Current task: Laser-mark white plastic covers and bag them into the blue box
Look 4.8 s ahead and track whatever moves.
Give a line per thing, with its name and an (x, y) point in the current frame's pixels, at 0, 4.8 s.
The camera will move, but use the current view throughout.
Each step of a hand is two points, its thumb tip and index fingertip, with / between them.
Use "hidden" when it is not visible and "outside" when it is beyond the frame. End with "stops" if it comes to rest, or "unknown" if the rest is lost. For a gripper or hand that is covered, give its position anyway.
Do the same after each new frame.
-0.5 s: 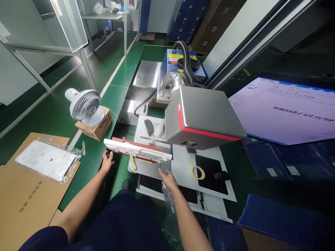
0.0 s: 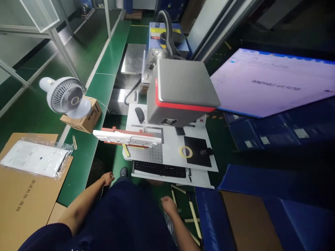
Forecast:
clear plastic bag: (169, 223) (161, 214)
left hand: (117, 171)/(114, 174) (152, 238)/(161, 217)
right hand: (161, 199)/(161, 200) (154, 210)/(158, 200)

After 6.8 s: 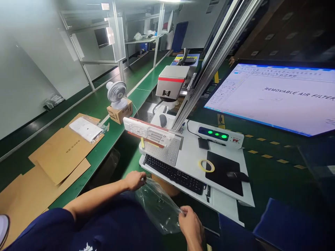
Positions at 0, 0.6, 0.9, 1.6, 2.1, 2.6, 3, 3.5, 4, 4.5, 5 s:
white plastic cover: (148, 132) (148, 132) (148, 132) (148, 132) (148, 132) (149, 130) (150, 131) (150, 130) (149, 130) (146, 133) (157, 135)
clear plastic bag: (159, 206) (161, 191) (155, 177) (153, 173) (149, 163) (155, 168) (158, 169) (158, 166) (157, 166) (154, 165) (161, 164)
left hand: (146, 184)/(146, 182) (147, 180)/(150, 179) (144, 162)/(145, 163) (143, 158)/(143, 158) (134, 142)/(132, 143) (133, 129)/(129, 125) (133, 128)/(130, 126) (133, 128)/(130, 125) (132, 127)/(129, 125) (129, 129)/(126, 127) (135, 128)/(134, 126)
right hand: (183, 212)/(180, 209) (172, 197)/(183, 195) (180, 202)/(176, 190) (175, 192)/(171, 184) (163, 155)/(161, 162) (168, 142)/(177, 145) (169, 143)/(174, 148) (170, 144)/(173, 147) (170, 144)/(173, 149) (168, 150)/(172, 156) (188, 157)/(194, 166)

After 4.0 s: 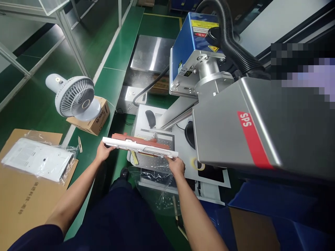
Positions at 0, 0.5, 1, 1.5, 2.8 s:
white plastic cover: (140, 147) (141, 162) (174, 194) (214, 244) outside
clear plastic bag: (157, 188) (159, 200) (181, 227) outside outside
left hand: (116, 146)/(109, 141) (112, 155)/(107, 149) (126, 166)/(121, 154) (151, 208)/(154, 190) (136, 245)/(147, 227)
right hand: (166, 156)/(168, 158) (171, 174)/(173, 176) (222, 223)/(219, 214) outside outside

